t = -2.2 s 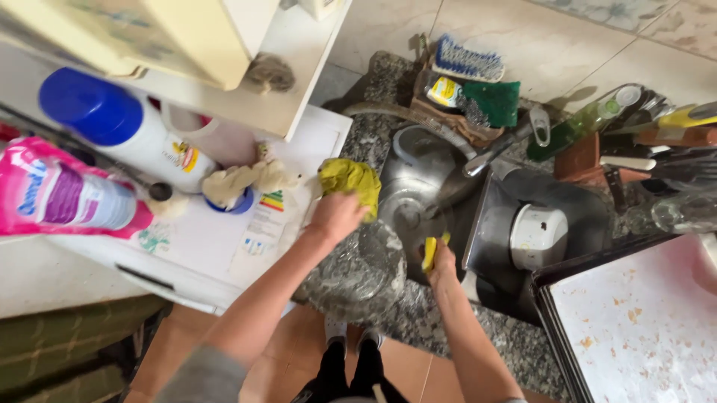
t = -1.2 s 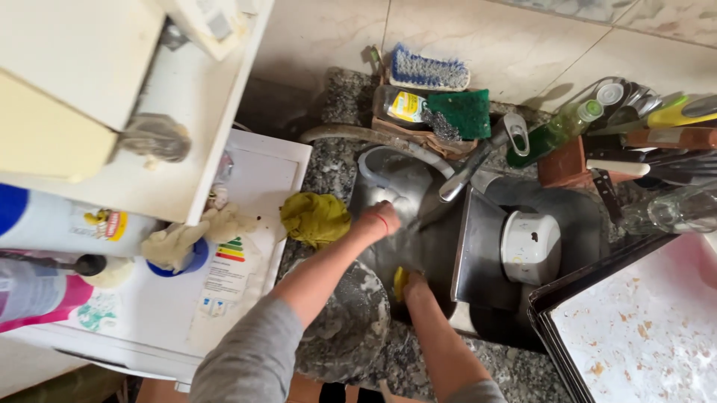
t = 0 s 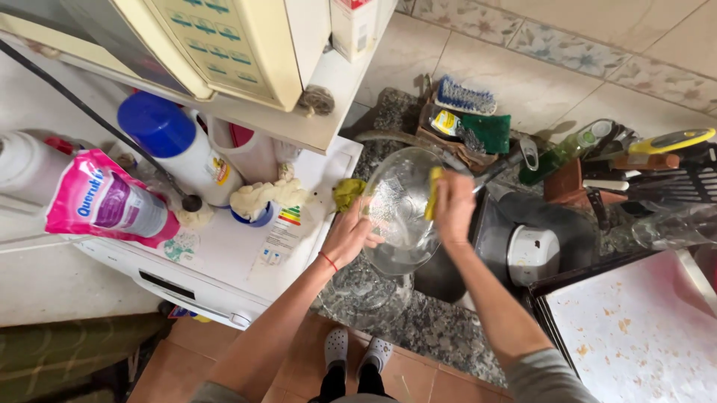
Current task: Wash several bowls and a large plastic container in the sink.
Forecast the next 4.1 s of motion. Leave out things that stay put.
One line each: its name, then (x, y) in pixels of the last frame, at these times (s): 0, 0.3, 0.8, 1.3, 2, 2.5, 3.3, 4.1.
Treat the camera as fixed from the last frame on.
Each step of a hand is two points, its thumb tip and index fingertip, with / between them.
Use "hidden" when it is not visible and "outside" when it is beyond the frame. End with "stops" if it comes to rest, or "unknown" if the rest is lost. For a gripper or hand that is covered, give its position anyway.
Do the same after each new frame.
yellow sponge: (434, 194) (414, 167) (458, 163) (447, 177) (429, 220) (388, 212) (430, 204) (420, 197)
smooth clear glass bowl: (403, 210) (417, 217) (407, 187) (402, 218) (388, 200) (391, 228) (373, 225) (396, 220)
left hand: (369, 219)/(375, 196) (393, 191)/(394, 198) (364, 170)/(370, 172) (365, 191)/(368, 188) (350, 217)/(354, 210) (371, 263)/(362, 217) (345, 256)/(337, 216) (348, 200)/(358, 205)
right hand: (444, 179)/(445, 174) (401, 150)/(390, 147) (440, 162)/(441, 153) (434, 180)/(435, 165) (428, 209)/(417, 217) (376, 225)/(392, 191) (429, 202)/(430, 203) (422, 141)/(438, 137)

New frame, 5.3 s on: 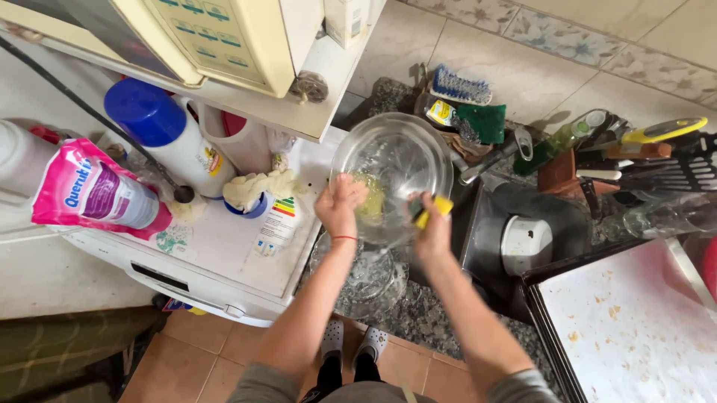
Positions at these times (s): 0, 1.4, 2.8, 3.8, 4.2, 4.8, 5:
yellow sponge: (430, 209) (383, 203) (443, 311) stops
smooth clear glass bowl: (391, 179) (374, 227) (402, 206) (418, 209) (407, 216) (418, 219) (436, 226)
chrome faucet lever: (523, 143) (523, 143) (523, 143) (526, 128) (526, 137) stops
left hand: (345, 175)/(356, 179) (354, 261)/(350, 214) (376, 235)/(375, 193) (391, 233)/(390, 196) (388, 229)/(380, 203) (386, 222)/(394, 203) (394, 218)/(411, 214)
right hand: (425, 194)/(425, 193) (362, 207)/(384, 175) (489, 226)/(497, 199) (523, 151)/(528, 125) (439, 174)/(434, 188) (436, 189)/(433, 192) (471, 206)/(461, 203)

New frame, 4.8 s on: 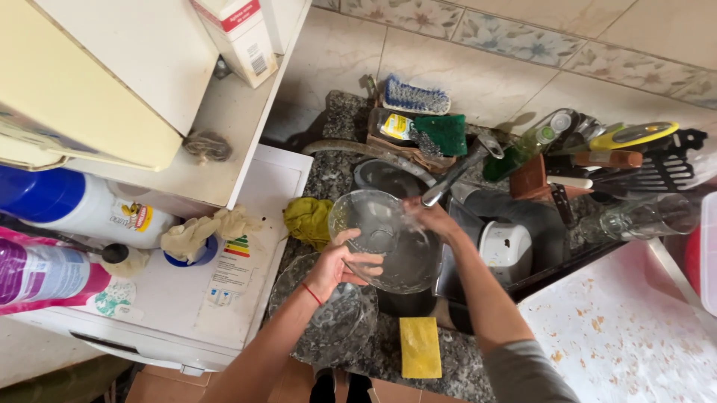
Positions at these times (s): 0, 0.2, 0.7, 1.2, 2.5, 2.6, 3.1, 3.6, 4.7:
smooth clear glass bowl: (387, 241) (408, 248) (433, 243) (388, 224) (419, 233) (425, 235) (403, 219) (436, 233) (501, 232)
left hand: (348, 254)/(357, 229) (359, 246)/(378, 238) (387, 229)/(392, 218) (351, 201)/(356, 192) (430, 202)/(418, 180) (413, 192)/(398, 185) (375, 183)/(374, 192) (393, 210)/(407, 220) (490, 246)/(485, 212)
right hand: (404, 204)/(402, 207) (441, 220)/(431, 216) (482, 229)/(474, 216) (436, 204)/(430, 199) (457, 231)/(444, 225) (471, 235)/(456, 228) (456, 213)/(446, 216) (483, 252)/(473, 247) (499, 283)/(504, 272)

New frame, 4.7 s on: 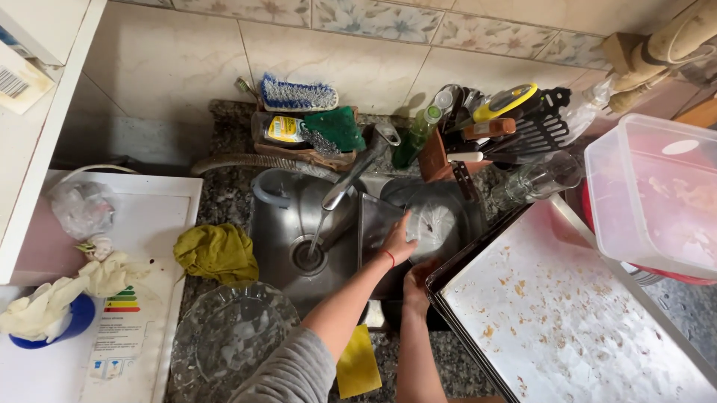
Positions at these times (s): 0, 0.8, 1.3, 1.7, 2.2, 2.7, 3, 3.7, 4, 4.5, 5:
scalloped clear glass bowl: (235, 341) (235, 341) (235, 341) (235, 341) (292, 281) (335, 246) (295, 240) (297, 250) (299, 245) (320, 224) (323, 234)
left hand: (417, 242)/(407, 209) (408, 240)/(407, 226) (364, 241)/(368, 236) (311, 233)/(315, 230) (275, 220)/(280, 217) (305, 239)/(310, 231) (264, 231)/(269, 212) (294, 279)/(317, 255) (340, 247)/(334, 217) (292, 218)/(298, 222) (283, 223)/(285, 217)
right hand: (436, 275)/(439, 263) (440, 262)/(439, 256) (415, 254)/(410, 254) (289, 277)/(289, 275) (344, 233)/(337, 235) (389, 229)/(385, 225) (359, 226)/(354, 218) (336, 212)/(329, 215) (350, 216)/(341, 217) (378, 204)/(366, 205) (379, 226)/(370, 231)

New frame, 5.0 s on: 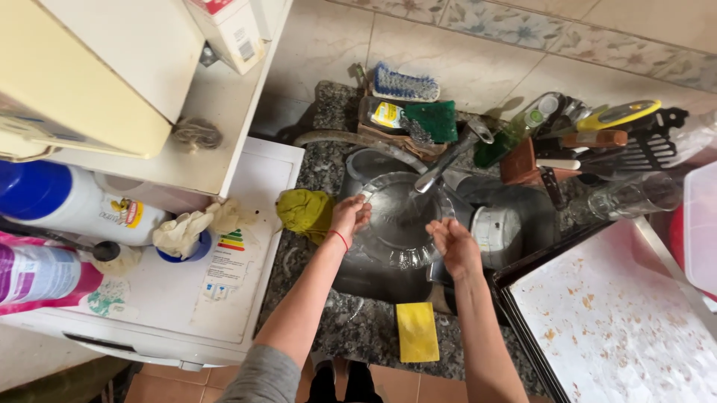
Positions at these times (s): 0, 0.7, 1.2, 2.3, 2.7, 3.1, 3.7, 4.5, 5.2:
scalloped clear glass bowl: (402, 217) (459, 233) (503, 229) (501, 238) (495, 237) (481, 233) stops
large clear plastic container: (702, 224) (702, 224) (702, 224) (702, 224) (702, 224) (702, 224) (702, 224) (643, 261) (616, 300)
left hand: (361, 202)/(363, 198) (441, 212)/(447, 205) (477, 237)/(479, 224) (502, 240)/(504, 215) (498, 239)/(504, 223) (497, 229)/(502, 225) (653, 280)/(644, 271) (549, 268)/(512, 227) (468, 312)/(455, 258)
right hand: (454, 220)/(444, 223) (478, 273)/(474, 265) (492, 270)/(496, 261) (500, 278)/(498, 268) (485, 269)/(480, 267) (468, 248)/(469, 244) (641, 289)/(644, 278) outside outside

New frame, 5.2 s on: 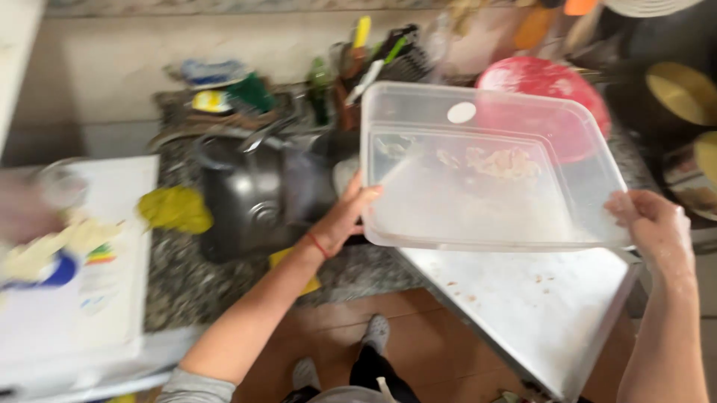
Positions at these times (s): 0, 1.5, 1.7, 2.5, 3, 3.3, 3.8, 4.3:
yellow sponge: (294, 272) (294, 272) (298, 173) (292, 138) (249, 126) (265, 122) hidden hidden
large clear plastic container: (487, 170) (274, 137) (287, 147) (295, 173) stops
left hand: (377, 191)/(375, 171) (229, 120)/(206, 115) (252, 143)/(230, 132) (283, 150)/(266, 128) (279, 150)/(266, 127) stops
right hand: (616, 197)/(613, 199) (361, 254)/(366, 225) (347, 278)/(359, 233) (341, 186)/(352, 180) (303, 190)/(303, 191) (318, 182)/(320, 172) (287, 178)/(288, 168) (272, 198)/(271, 184)

